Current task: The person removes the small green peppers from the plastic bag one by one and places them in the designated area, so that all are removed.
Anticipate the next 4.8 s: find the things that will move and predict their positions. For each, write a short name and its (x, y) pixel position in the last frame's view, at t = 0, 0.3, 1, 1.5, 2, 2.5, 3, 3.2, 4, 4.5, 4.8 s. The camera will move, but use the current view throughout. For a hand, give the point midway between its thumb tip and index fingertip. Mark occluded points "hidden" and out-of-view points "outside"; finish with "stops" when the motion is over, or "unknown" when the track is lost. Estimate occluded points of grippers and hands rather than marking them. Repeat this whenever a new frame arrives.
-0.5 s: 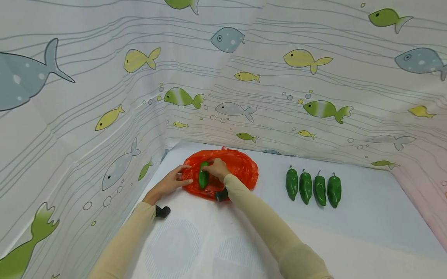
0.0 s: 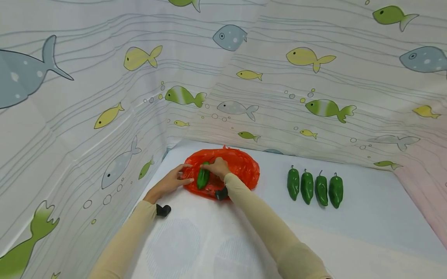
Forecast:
green pepper: (203, 177) (204, 178) (205, 178) (209, 175) (211, 177) (217, 179) (222, 178) (225, 177) (238, 174) (248, 173) (254, 173)
right hand: (201, 168) (200, 168) (201, 165) (206, 162) (207, 165) (211, 165) (216, 163) (220, 162) (234, 159) (244, 158) (251, 158)

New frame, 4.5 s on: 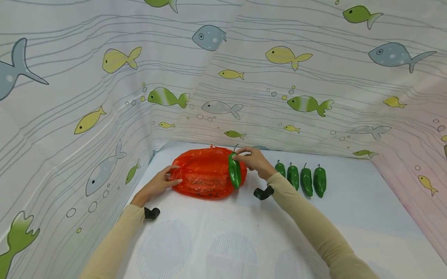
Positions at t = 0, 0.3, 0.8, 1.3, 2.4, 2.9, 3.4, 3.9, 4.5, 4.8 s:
green pepper: (235, 170) (241, 170) (255, 171) (270, 175) (302, 179) (316, 181) (329, 184) (333, 185) stops
right hand: (230, 156) (237, 156) (252, 157) (268, 161) (300, 165) (314, 167) (327, 171) (332, 172) stops

